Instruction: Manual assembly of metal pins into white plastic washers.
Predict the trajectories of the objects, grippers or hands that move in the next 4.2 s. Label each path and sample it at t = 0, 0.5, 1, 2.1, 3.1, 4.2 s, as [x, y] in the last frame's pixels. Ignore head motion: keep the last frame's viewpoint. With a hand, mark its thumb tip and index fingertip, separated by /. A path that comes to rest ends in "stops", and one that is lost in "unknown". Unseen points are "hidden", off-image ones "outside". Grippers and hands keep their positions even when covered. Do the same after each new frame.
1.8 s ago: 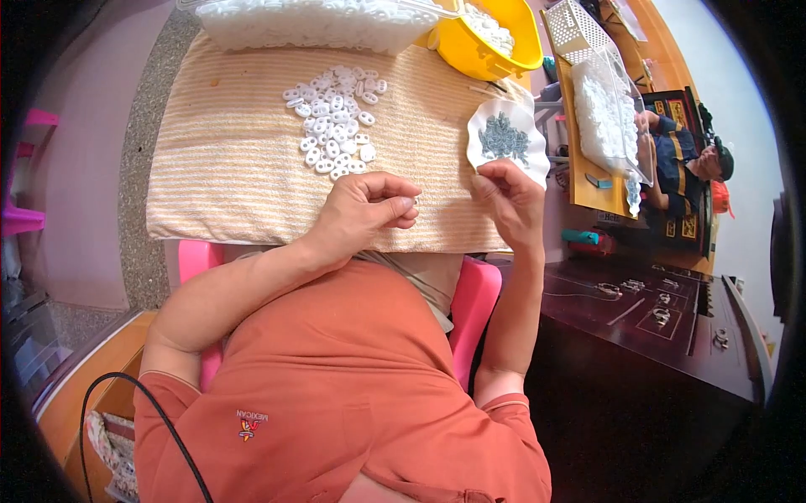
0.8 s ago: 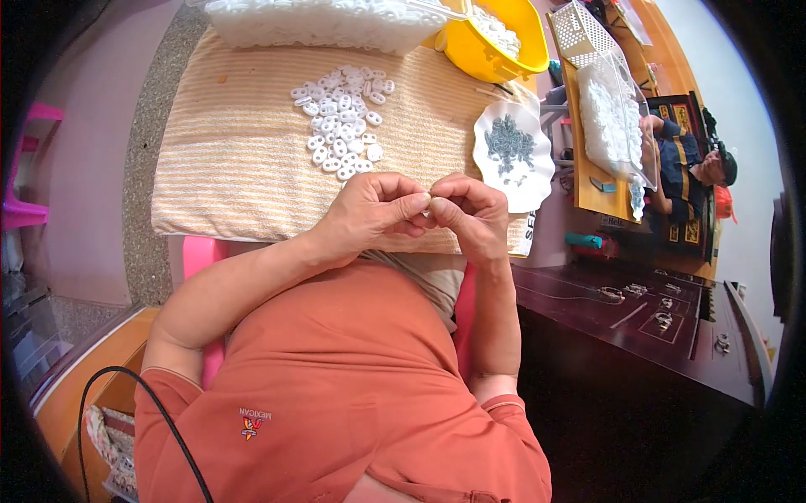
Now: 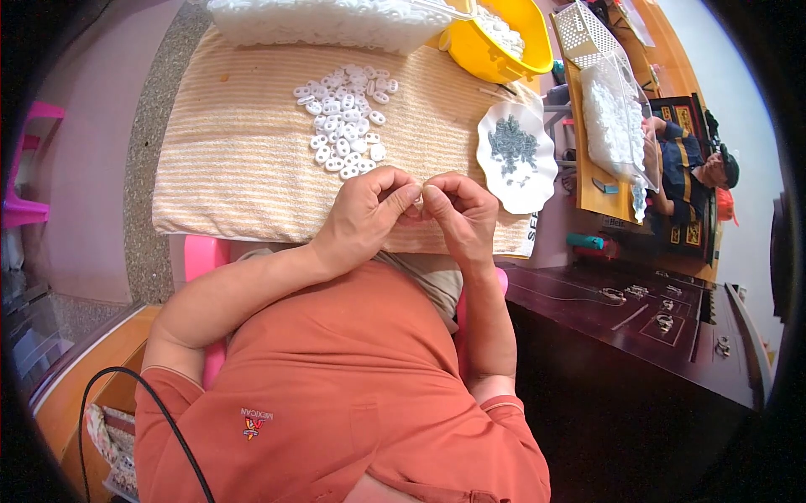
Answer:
right hand: [428, 191]/[425, 189] [421, 193]/[422, 191] [475, 175]/[475, 173] [427, 194]/[429, 186] [432, 193]/[429, 189] [430, 194]/[427, 193]

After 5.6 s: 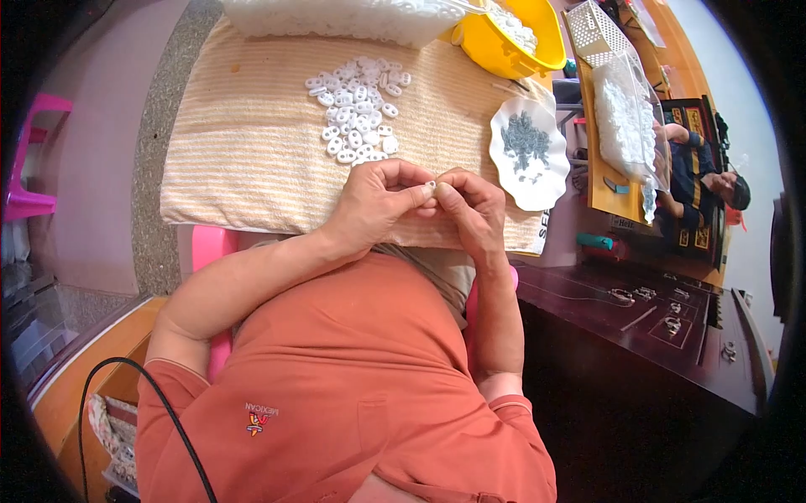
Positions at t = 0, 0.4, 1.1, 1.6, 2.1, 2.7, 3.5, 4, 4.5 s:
small white plastic insert: [431, 187] [432, 189] [435, 187] [390, 109] [386, 106] [393, 113] [397, 118] stops
left hand: [427, 189]/[432, 182] [429, 191]/[434, 185] [430, 189]/[436, 182] [379, 114]/[384, 101] [377, 107]/[382, 98] [383, 116]/[387, 105] [387, 117]/[390, 111] stops
right hand: [442, 186]/[435, 190] [444, 187]/[438, 194] [448, 184]/[441, 189] [412, 158]/[413, 148] [397, 151]/[406, 142] [414, 157]/[412, 145] [420, 149]/[421, 146] [424, 150]/[422, 145] [427, 148]/[426, 140]

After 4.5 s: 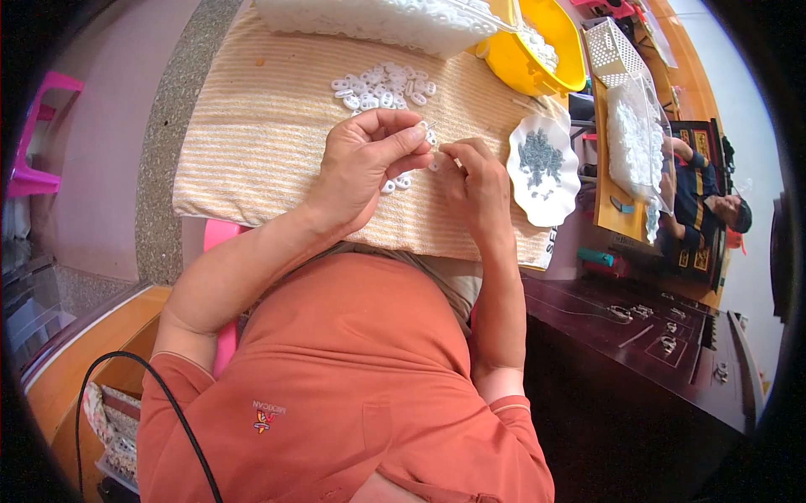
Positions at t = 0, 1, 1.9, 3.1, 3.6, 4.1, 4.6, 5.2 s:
small white plastic insert: [424, 130] [429, 135] [431, 140] [435, 162] [437, 166] stops
left hand: [416, 128]/[418, 124] [420, 135]/[422, 129] [421, 140]/[424, 133] [426, 162]/[430, 156] [429, 165]/[432, 159] stops
right hand: [447, 159]/[446, 151] [459, 178]/[450, 166] [443, 172]/[435, 157] [454, 174]/[451, 153] [453, 175]/[450, 153] [457, 175]/[452, 154] [457, 178]/[450, 156] [454, 184]/[447, 158]

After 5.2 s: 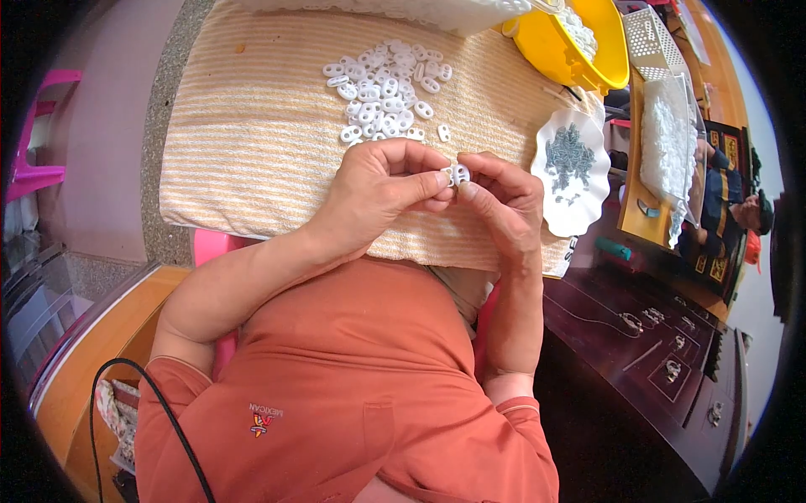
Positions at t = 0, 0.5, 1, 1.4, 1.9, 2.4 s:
left hand: [443, 176]/[447, 166] [444, 177]/[447, 168] [447, 178]/[450, 169] [451, 178]/[455, 171] [454, 186]/[447, 185] [454, 187]/[452, 187]

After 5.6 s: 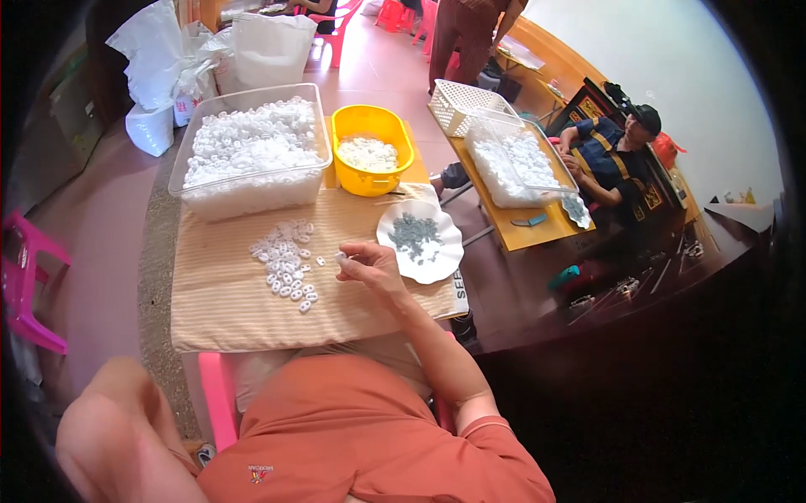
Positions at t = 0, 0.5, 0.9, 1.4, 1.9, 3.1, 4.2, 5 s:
right hand: [342, 260]/[339, 249] [345, 261]/[343, 250] [342, 261]/[339, 251] [338, 268]/[336, 257] [336, 268]/[334, 258] [345, 259]/[345, 248] [381, 156]/[385, 146] [330, 266]/[331, 257]

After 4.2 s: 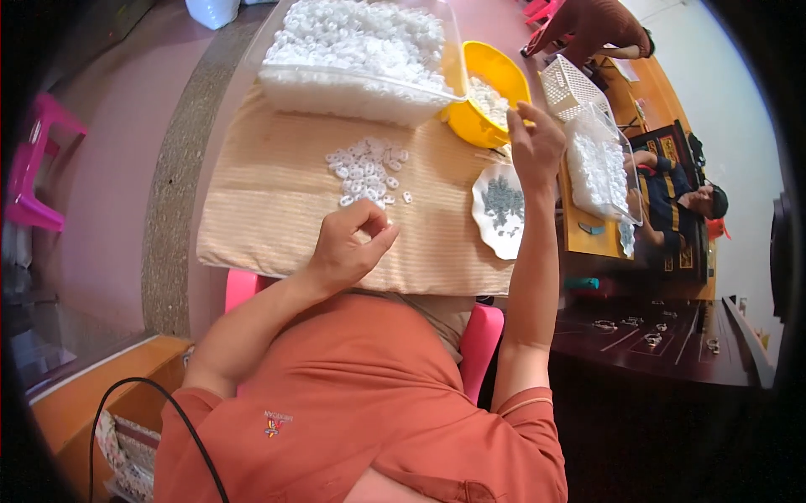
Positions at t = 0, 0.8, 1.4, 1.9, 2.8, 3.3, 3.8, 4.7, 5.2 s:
small white plastic insert: [407, 196] [404, 203] [396, 221] [401, 229] [404, 231] [405, 233] [405, 234] [410, 240] [413, 247]
tiny metal spring: hidden hidden hidden hidden hidden hidden [511, 223] [467, 226] [415, 239]
left hand: [393, 230]/[380, 230] [387, 214]/[376, 214] [390, 216]/[392, 220] [394, 221]/[395, 223] [399, 229]/[398, 228] [399, 231]/[399, 231] [400, 231]/[399, 232] [405, 238]/[405, 236] [405, 240]/[408, 238]
right hand: [513, 114]/[519, 104] [412, 203]/[415, 193] [400, 229]/[399, 221] [502, 235]/[506, 223] [514, 229]/[514, 215] [514, 226]/[512, 217] [514, 227]/[512, 219] [471, 231]/[471, 228] [419, 244]/[418, 240]

